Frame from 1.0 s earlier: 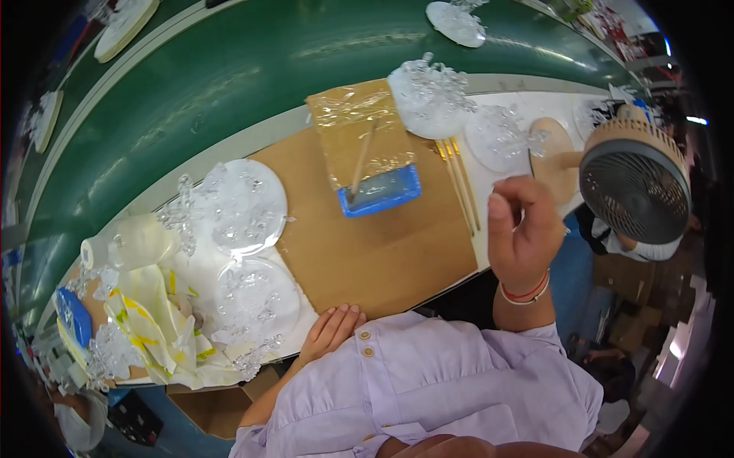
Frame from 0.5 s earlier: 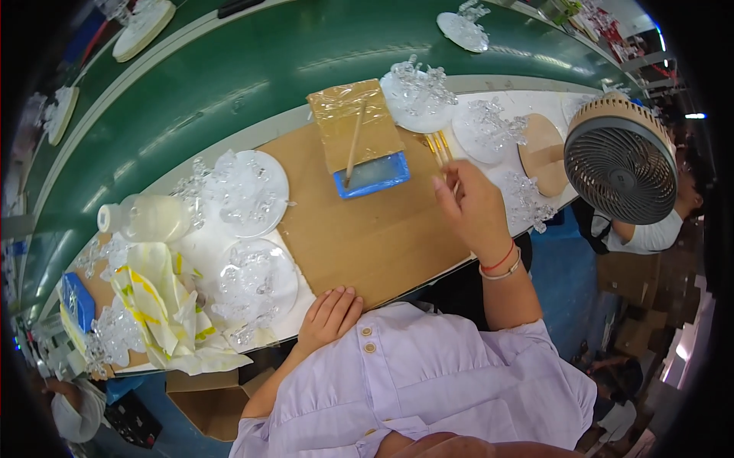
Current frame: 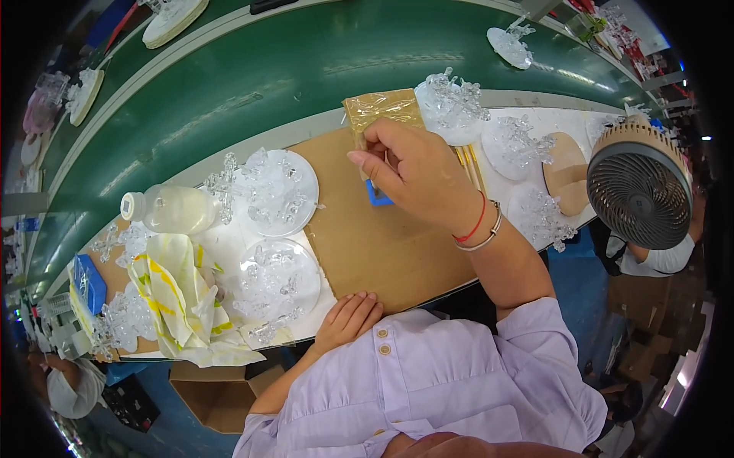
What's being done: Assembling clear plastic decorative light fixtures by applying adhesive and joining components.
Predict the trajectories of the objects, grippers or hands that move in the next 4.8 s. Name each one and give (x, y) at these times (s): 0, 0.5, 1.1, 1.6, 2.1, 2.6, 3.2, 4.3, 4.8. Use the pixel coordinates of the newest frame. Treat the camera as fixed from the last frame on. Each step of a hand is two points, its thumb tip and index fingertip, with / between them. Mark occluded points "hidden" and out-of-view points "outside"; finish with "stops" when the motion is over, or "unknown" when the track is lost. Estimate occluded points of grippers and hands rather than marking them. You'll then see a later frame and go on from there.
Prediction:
wooden brush with gold ferrule: (464, 167) (464, 167) (464, 167) (495, 226) (470, 342) (493, 356) (502, 204) (449, 178) (455, 190)
white disc with clear plastic ornament: (279, 281) (279, 281) (279, 281) (279, 281) (279, 281) (279, 281) (279, 281) (359, 270) (378, 268)
left hand: (369, 312)/(379, 302) (368, 319)/(377, 303) (369, 310)/(376, 300) (369, 303)/(374, 296) (428, 300)/(429, 274) (418, 294)/(427, 284) (272, 326)/(267, 319) (378, 289)/(374, 276) (377, 251)/(364, 247)
right hand: (357, 159)/(366, 141) (489, 191)/(495, 183) (481, 228)/(490, 229) (499, 249)/(505, 249) (479, 313)/(487, 311) (522, 323)/(516, 305) (534, 185)/(526, 176) (450, 157)/(456, 157) (458, 167)/(463, 165)

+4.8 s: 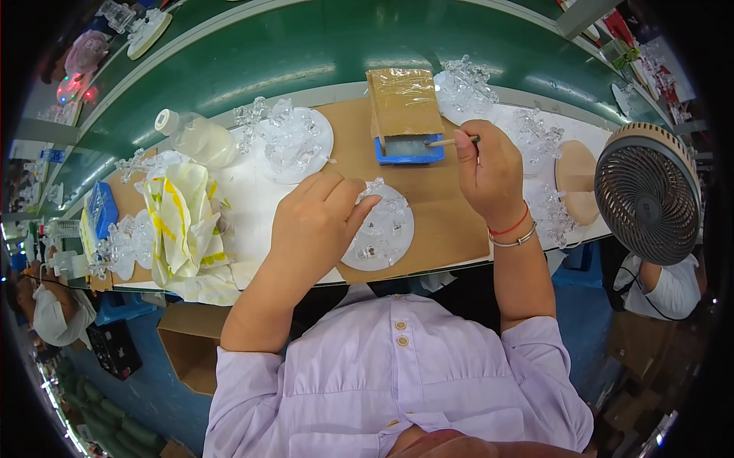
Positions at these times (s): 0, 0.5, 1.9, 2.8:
wooden brush with gold ferrule: (448, 142) (456, 139) (469, 146) (479, 151)
left hand: (372, 199)/(360, 191) (378, 203)/(372, 179) (343, 223)/(329, 195) (334, 242)/(323, 220)
right hand: (458, 131)/(463, 132) (465, 123)/(470, 127) (480, 139)/(487, 144) (516, 144)/(513, 153)

